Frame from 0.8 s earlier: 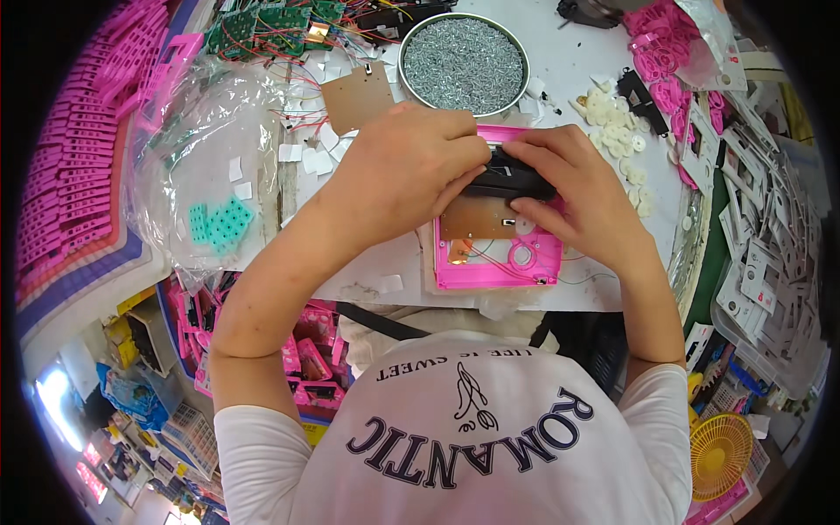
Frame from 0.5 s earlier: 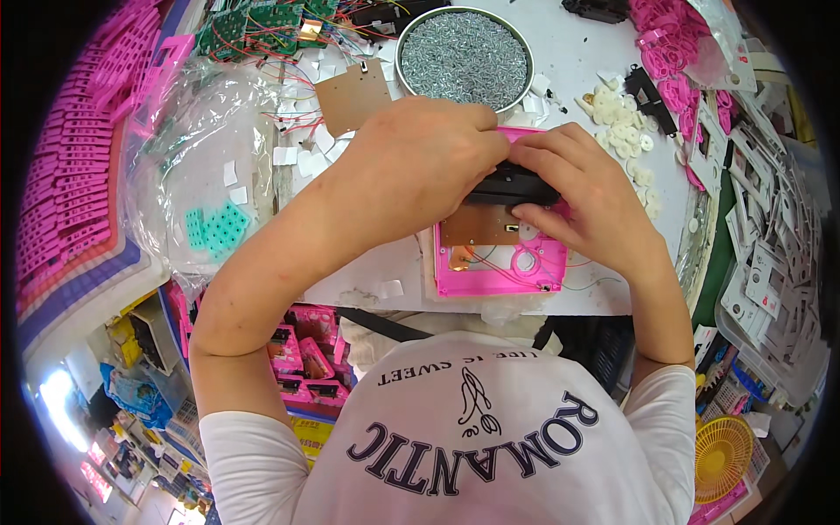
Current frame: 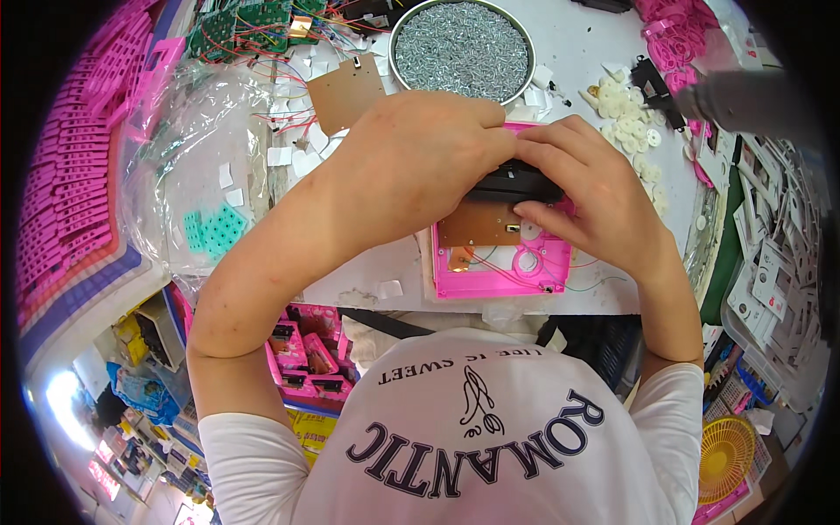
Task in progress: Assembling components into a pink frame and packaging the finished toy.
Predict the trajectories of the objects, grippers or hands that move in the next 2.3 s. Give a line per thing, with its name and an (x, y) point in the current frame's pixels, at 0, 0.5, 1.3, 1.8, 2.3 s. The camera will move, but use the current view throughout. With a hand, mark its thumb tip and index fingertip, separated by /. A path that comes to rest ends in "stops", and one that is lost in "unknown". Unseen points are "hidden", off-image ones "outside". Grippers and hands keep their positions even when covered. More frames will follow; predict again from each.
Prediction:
black plastic mechanism housing: (511, 181) (520, 182) (503, 178) (499, 172) (504, 162)
left hand: (489, 164)/(484, 156) (486, 162)/(493, 148) (485, 150)/(473, 141) (488, 133)/(474, 132) (460, 44)/(438, 46)

